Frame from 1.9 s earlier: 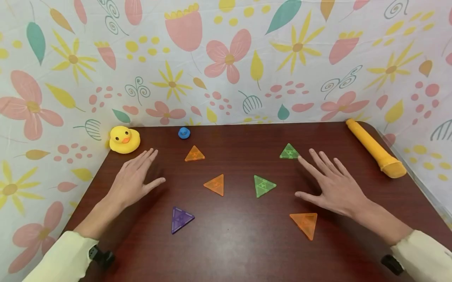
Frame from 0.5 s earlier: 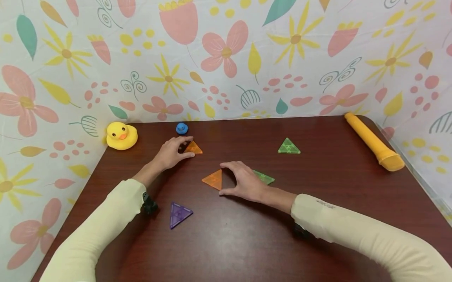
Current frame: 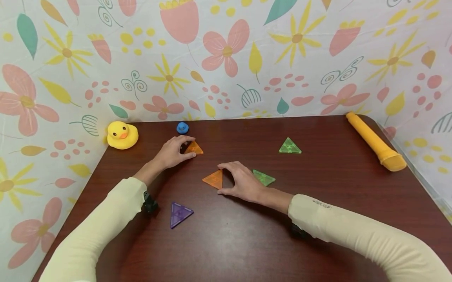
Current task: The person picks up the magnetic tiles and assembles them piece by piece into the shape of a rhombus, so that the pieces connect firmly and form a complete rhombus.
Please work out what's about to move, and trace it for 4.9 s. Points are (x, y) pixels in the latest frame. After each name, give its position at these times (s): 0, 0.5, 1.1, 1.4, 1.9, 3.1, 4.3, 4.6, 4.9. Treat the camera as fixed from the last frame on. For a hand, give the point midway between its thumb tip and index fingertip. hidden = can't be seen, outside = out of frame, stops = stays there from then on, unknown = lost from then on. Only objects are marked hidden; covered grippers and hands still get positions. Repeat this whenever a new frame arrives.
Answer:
orange triangular magnetic tile: (194, 148) (195, 148) (194, 149) (194, 148) (194, 148) (196, 154) (209, 168) stops
left hand: (202, 147) (203, 146) (203, 146) (203, 146) (201, 145) (202, 150) (215, 165) stops

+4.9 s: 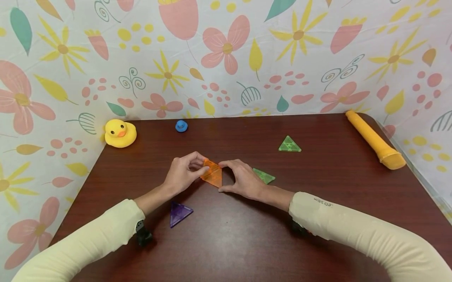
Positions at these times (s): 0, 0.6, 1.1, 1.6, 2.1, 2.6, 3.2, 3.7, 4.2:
left hand: (215, 166) (217, 167) (217, 168) (216, 167) (215, 169) (207, 172) (195, 199) (191, 213) (188, 217)

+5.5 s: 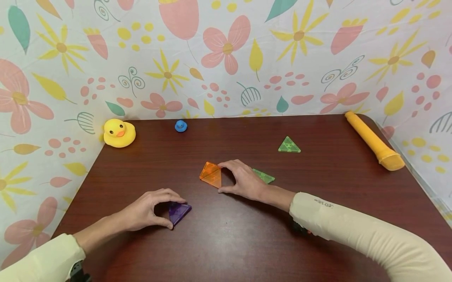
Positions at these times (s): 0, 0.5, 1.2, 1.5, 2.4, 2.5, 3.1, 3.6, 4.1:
purple triangular magnetic tile: (179, 212) (177, 212) (176, 212) (175, 211) (177, 207) (180, 205) (201, 185) (207, 180) (210, 181)
left hand: (188, 215) (187, 213) (182, 207) (181, 207) (180, 203) (181, 200) (201, 181) (207, 178) (211, 179)

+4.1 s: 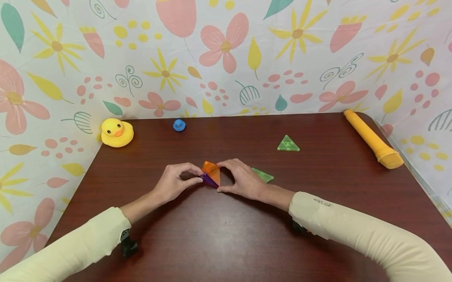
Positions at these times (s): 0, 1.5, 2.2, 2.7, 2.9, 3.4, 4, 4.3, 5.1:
right hand: (224, 178) (224, 178) (224, 178) (224, 177) (225, 177) (226, 176) (252, 172) (262, 176) (263, 177)

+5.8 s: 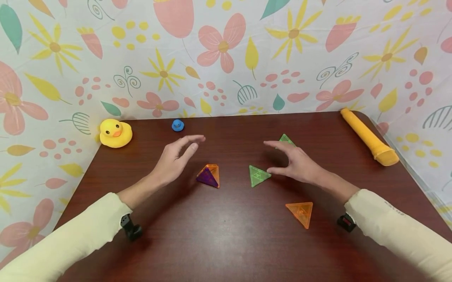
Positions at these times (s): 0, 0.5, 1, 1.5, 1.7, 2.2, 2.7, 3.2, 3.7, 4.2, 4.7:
green triangular magnetic tile: (285, 140) (285, 140) (285, 140) (285, 143) (285, 143) (283, 143) (284, 143) (283, 143) (281, 143) (280, 145) (276, 146)
left hand: (208, 142) (250, 144) (266, 173) (265, 179) stops
right hand: (274, 158) (290, 138) (291, 140) (291, 141) (290, 141) (290, 141) (290, 141) (291, 141) (292, 141) (292, 143) (286, 146)

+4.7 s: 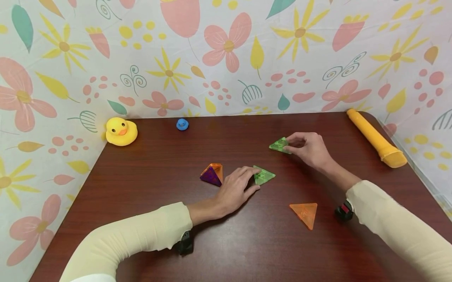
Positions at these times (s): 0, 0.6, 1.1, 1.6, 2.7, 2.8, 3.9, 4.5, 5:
green triangular magnetic tile: (280, 146) (265, 161) (265, 165) stops
right hand: (291, 146) (277, 164) (276, 168) (276, 168) (275, 168) (275, 168) (275, 166) (279, 170) (293, 180)

